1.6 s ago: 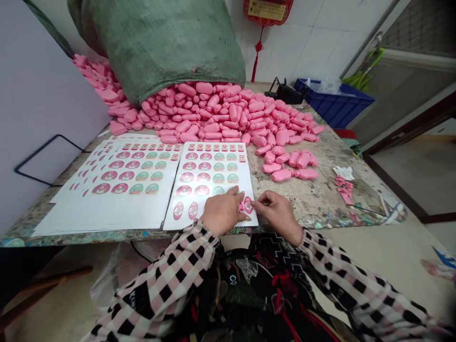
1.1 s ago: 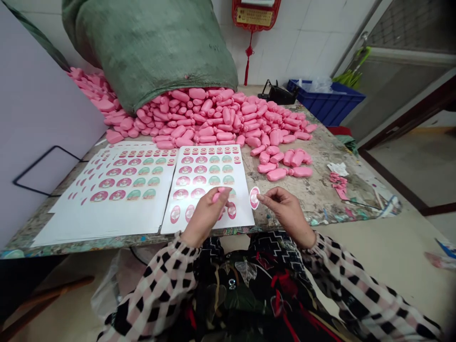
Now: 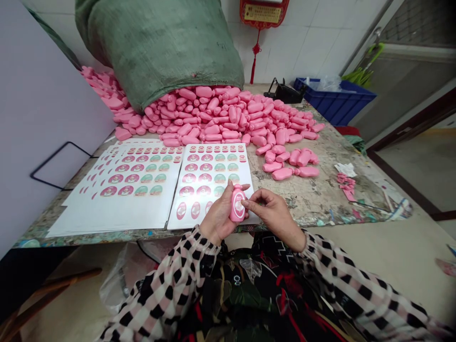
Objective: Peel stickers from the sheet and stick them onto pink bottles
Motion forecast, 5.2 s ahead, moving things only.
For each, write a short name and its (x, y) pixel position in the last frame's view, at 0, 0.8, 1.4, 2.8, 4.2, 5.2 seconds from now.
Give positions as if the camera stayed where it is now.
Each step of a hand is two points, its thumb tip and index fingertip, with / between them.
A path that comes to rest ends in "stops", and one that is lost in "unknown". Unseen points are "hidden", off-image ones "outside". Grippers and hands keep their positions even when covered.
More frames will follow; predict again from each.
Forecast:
pink plastic bottle: (237, 204) (239, 204) (238, 198) (124, 284) hidden hidden
pink plastic bottle: (282, 175) (282, 175) (282, 175) (281, 173) (227, 211) (228, 212)
left hand: (231, 181)/(249, 187) (245, 194)/(246, 189) (240, 187)/(240, 184) unknown
right hand: (245, 201)/(251, 206) (247, 203)/(250, 207) (246, 202)/(255, 183) (286, 179)/(282, 170) (246, 202)/(246, 203) (247, 207)/(247, 209)

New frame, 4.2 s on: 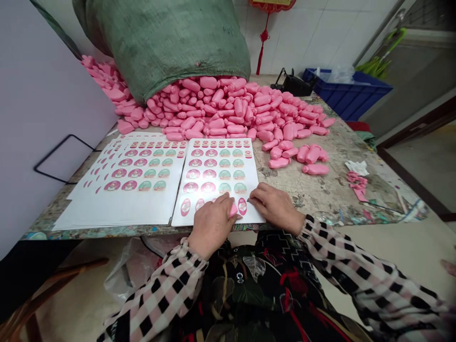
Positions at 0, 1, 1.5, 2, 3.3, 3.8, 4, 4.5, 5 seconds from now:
pink plastic bottle: (232, 209) (233, 211) (233, 212) (239, 230) (233, 212) (233, 211) (229, 210) (233, 206) (232, 205)
pink oval sticker: (242, 206) (242, 206) (242, 206) (242, 206) (242, 206) (243, 205) (250, 201) (237, 206) (233, 208)
right hand: (252, 200)/(251, 201) (253, 205)/(252, 207) (256, 201)/(254, 202) (244, 228)/(233, 215) (249, 202)/(254, 203) (251, 200)/(256, 204) (258, 196)/(263, 201) (247, 201)/(252, 204) (245, 204)/(248, 206)

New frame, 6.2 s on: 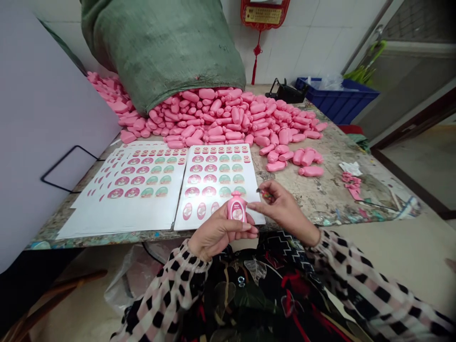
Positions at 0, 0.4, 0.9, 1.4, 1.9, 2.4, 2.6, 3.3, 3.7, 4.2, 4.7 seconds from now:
pink plastic bottle: (237, 210) (243, 223) (234, 216) (148, 268) (176, 203) (253, 175) (265, 198) hidden hidden hidden hidden
pink plastic bottle: (276, 166) (276, 166) (276, 166) (276, 166) (276, 166) (276, 166) (276, 166) (272, 167) (272, 179) (238, 220) (213, 240)
pink oval sticker: (237, 213) (244, 225) (235, 218) (146, 271) (179, 204) (252, 174) (264, 198) hidden hidden hidden hidden
left hand: (252, 228)/(248, 211) (247, 214)/(252, 219) (216, 199)/(245, 213) (158, 276)/(154, 251) (145, 200)/(183, 190) (255, 177)/(258, 173) (271, 212)/(272, 195) unknown
right hand: (251, 205)/(258, 194) (240, 201)/(243, 201) (246, 192)/(246, 194) (282, 174)/(275, 168) (276, 172)/(272, 166) (277, 171)/(269, 165) (277, 172)/(270, 165) (279, 171)/(272, 164) (276, 178)/(272, 170) (245, 223)/(240, 214) (235, 218)/(228, 209)

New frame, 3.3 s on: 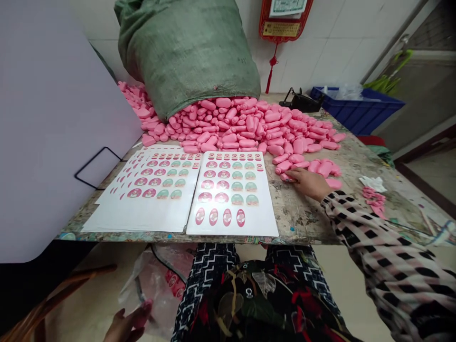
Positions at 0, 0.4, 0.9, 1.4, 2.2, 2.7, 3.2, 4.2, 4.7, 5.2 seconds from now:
pink plastic bottle: (287, 177) (288, 190) (254, 231) (228, 249) (233, 220) (234, 221) (233, 221) (230, 217) (217, 213) (241, 213)
pink oval sticker: (241, 218) (241, 218) (241, 218) (241, 218) (241, 218) (241, 218) (241, 218) (241, 217) (250, 207) (245, 212)
right hand: (293, 181)/(285, 173) (291, 189)/(286, 180) (260, 233)/(254, 224) (249, 227)/(241, 217) (250, 211)/(250, 212) (251, 216)/(251, 218) (250, 215)/(250, 218) (247, 213)/(250, 218) (257, 206)/(258, 210) (252, 210)/(256, 213)

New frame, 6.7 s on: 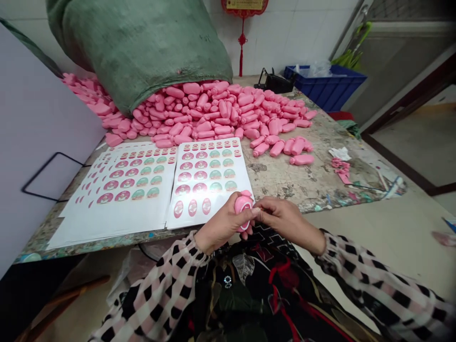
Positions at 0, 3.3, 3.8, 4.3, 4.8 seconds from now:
pink plastic bottle: hidden hidden (253, 165) (255, 169) (218, 209)
handful of pink bottles: hidden hidden (261, 151) (281, 174) (281, 174)
left hand: (258, 208)/(253, 202) (226, 216)/(223, 193) (225, 216)/(222, 194) (224, 214)/(217, 191) (204, 194)/(227, 197)

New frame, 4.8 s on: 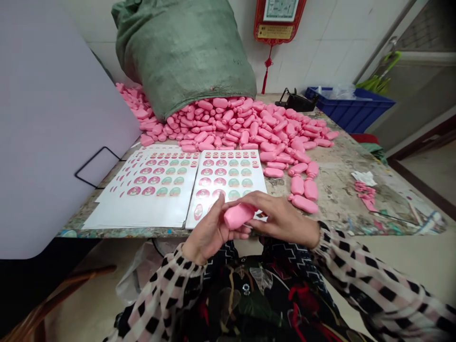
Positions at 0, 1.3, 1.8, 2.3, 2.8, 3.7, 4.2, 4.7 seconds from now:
pink plastic bottle: (239, 216) (217, 216) stops
left hand: (228, 199)/(247, 206) (219, 223)/(217, 214) (220, 224)/(219, 209) (219, 224)/(220, 208) (220, 224)/(220, 207) (220, 224)/(221, 207) (220, 224)/(221, 206) (221, 225)/(223, 204)
right hand: (250, 222)/(238, 203) (235, 207)/(236, 206) (233, 206)/(235, 207) (233, 208)/(234, 210) (234, 217)/(233, 219) (234, 206)/(235, 208) (234, 208)/(235, 211) (229, 209)/(234, 212)

